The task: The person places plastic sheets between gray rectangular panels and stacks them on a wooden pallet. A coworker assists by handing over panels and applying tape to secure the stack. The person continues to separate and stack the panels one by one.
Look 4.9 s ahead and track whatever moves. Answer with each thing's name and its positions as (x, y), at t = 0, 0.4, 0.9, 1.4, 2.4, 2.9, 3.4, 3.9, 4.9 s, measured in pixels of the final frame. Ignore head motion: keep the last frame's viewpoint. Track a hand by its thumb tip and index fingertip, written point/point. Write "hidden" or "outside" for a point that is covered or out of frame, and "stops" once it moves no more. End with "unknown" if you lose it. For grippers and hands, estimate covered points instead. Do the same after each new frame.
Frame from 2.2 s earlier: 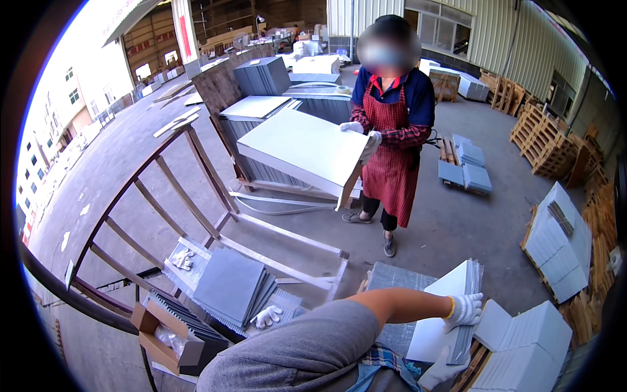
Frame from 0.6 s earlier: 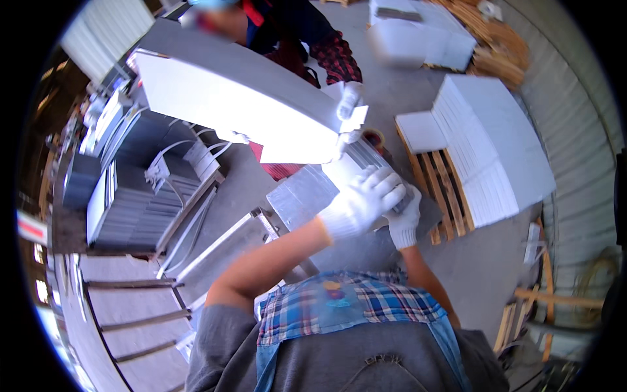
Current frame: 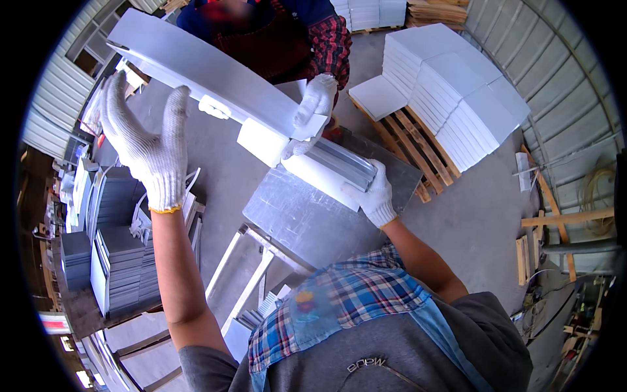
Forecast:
white cardboard box: (220, 86) (220, 86) (315, 95) (328, 105) (323, 136) (325, 171) (325, 174) (328, 177) (331, 178)
stack of gray panels: (328, 167) (358, 178) hidden hidden hidden (332, 153) stops
left hand: (184, 87)/(124, 72) (199, 58)/(146, 38) (286, 58)/outside (292, 40)/outside (287, 110)/(287, 80) (316, 163)/(306, 147) (312, 158)/(310, 145) (317, 161)/(314, 145) (320, 167)/(312, 153)
right hand: (342, 187)/(368, 161) (342, 186)/(367, 162) (354, 178)/(363, 165) (356, 181)/(367, 163) (353, 196)/(366, 181) (368, 207)/(381, 192) (373, 164)/(383, 139) (367, 153)/(376, 139) (379, 170)/(386, 151)

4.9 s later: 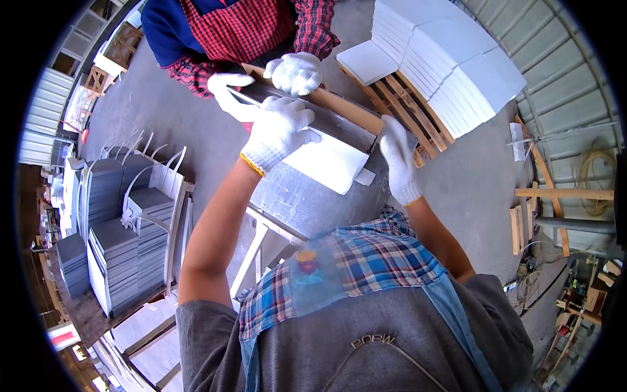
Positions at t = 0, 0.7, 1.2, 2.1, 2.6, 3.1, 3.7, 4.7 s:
left hand: (314, 136)/(305, 121) (312, 129)/(306, 109) (316, 133)/(306, 109) (324, 127)/(330, 108) (326, 121)/(324, 115) (324, 118)/(319, 117) (328, 113)/(321, 112) (326, 113)/(316, 114)
right hand: (380, 138)/(386, 117) (377, 134)/(372, 116) (373, 146)/(362, 127) (360, 142)/(364, 124) (339, 161)/(356, 126) (337, 164)/(354, 129) (335, 166)/(377, 124) (339, 166)/(364, 126)

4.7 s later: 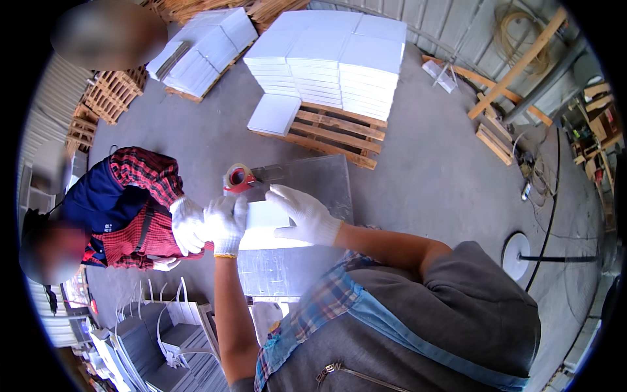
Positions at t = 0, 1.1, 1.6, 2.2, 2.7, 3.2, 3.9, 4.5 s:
white cardboard box: (263, 223) (271, 196) (254, 223) (253, 218) (254, 218) (256, 215) stops
left hand: (245, 199)/(240, 204) (248, 168)/(230, 165) (222, 190)/(197, 190) (197, 187)/(193, 192) (198, 187)/(198, 188) (196, 191)/(198, 194) stops
right hand: (280, 232)/(274, 191) (297, 190)/(287, 163) (294, 200)/(280, 175) (290, 201)/(280, 172) (290, 201)/(284, 163) (300, 206)/(304, 172) (296, 208)/(300, 172) (301, 205)/(304, 172)

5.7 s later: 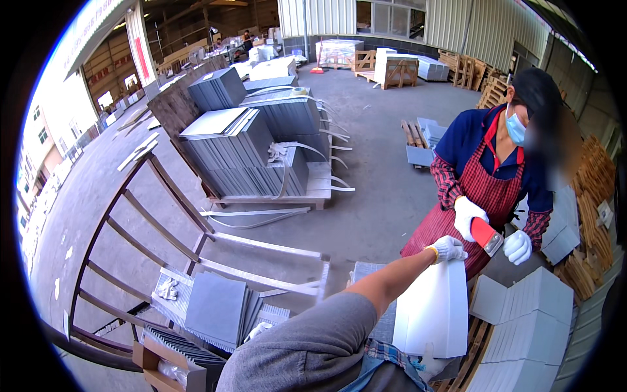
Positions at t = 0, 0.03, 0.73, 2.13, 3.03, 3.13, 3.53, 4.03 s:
white cardboard box: (433, 308) (433, 307) (429, 302) (428, 302) (430, 303) (428, 299) (433, 305) (430, 295)
left hand: (466, 257)/(461, 256) (466, 256)/(461, 255) (461, 250)/(457, 250) (460, 246)/(456, 246) (455, 237)/(453, 239) (452, 233)/(451, 236) (439, 232)/(439, 236) (460, 338)/(459, 329)

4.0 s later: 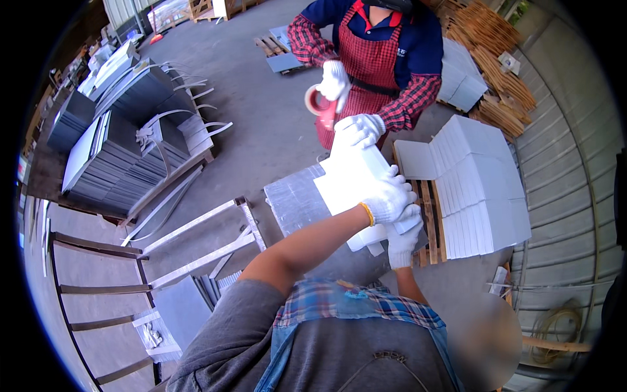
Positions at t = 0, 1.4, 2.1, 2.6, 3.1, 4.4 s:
white cardboard box: (358, 181) (370, 218) (364, 180) (368, 191) (373, 185) (389, 181)
left hand: (414, 209)/(407, 200) (414, 201)/(405, 196) (360, 202)/(343, 194) (360, 233)/(381, 221) (355, 232)/(365, 220) (418, 223)/(381, 221)
right hand: (385, 218)/(415, 211) (370, 237)/(371, 234) (375, 224)/(391, 184) (391, 222)/(399, 180) (404, 213)/(409, 173) (421, 186)/(400, 186)

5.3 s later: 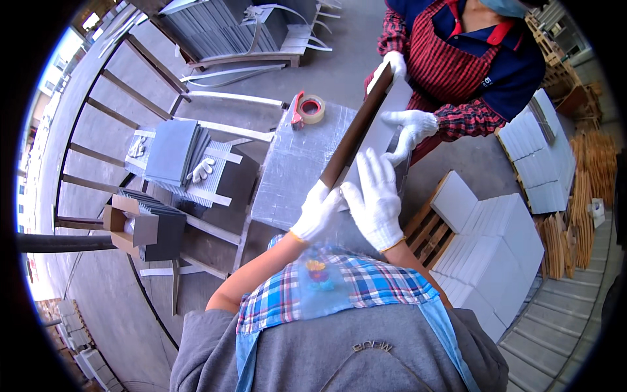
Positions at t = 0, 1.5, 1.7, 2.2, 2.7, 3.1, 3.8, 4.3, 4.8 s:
white cardboard box: (370, 132) (366, 145) (367, 145) (366, 149) (367, 144) (366, 145) (372, 138) stops
left hand: (342, 191)/(341, 170) (355, 197)/(346, 156) (355, 198)/(335, 155) (357, 200)/(337, 160) (363, 201)/(338, 154) (358, 161)/(356, 150) (373, 140)/(373, 139) stops
right hand: (348, 185)/(364, 155) (366, 157)/(377, 143) (365, 158)/(380, 143) (366, 161)/(382, 147) (366, 159)/(383, 143) (368, 156)/(384, 140) (373, 156)/(385, 140) (381, 157)/(386, 144) (367, 210)/(364, 198)

